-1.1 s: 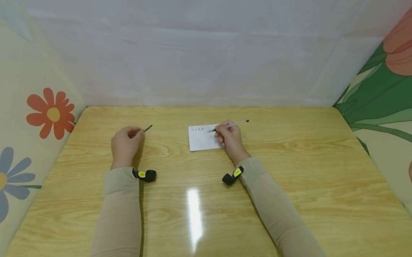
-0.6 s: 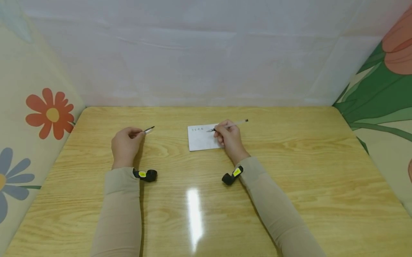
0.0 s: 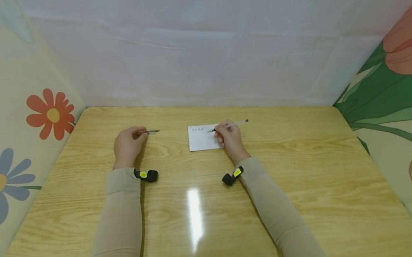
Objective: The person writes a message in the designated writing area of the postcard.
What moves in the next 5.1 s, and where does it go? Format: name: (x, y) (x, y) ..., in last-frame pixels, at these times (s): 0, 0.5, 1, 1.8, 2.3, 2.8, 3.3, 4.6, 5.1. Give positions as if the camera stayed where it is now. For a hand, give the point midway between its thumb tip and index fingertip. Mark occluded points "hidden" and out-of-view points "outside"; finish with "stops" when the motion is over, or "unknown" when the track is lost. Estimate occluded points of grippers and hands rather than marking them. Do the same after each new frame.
clear pen with black grip: (229, 126) (228, 126) (229, 126) (228, 125) (228, 126) (228, 126) (226, 127) (221, 127) (221, 128)
pen cap with black clip: (151, 132) (153, 132) (161, 129) (185, 131) (193, 131) (198, 131) stops
left hand: (134, 131) (139, 133) (146, 130) (170, 132) (177, 133) (182, 133) stops

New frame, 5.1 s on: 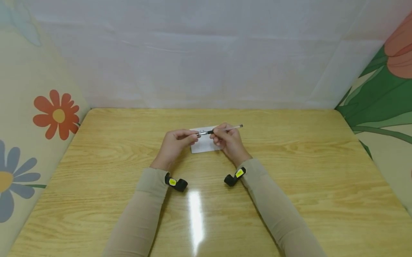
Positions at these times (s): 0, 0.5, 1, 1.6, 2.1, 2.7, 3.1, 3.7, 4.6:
clear pen with black grip: (222, 130) (222, 130) (220, 130) (217, 133) (215, 137) (211, 142) (210, 143) (214, 140) (231, 133)
pen cap with black clip: (202, 133) (202, 133) (200, 131) (197, 130) (197, 130) (194, 129) (195, 129) (200, 122) (225, 114)
left hand: (185, 135) (185, 135) (182, 131) (179, 127) (179, 126) (178, 125) (179, 124) (179, 123) (174, 124)
right hand: (202, 131) (201, 131) (200, 130) (196, 132) (196, 131) (194, 135) (194, 136) (197, 132) (215, 124)

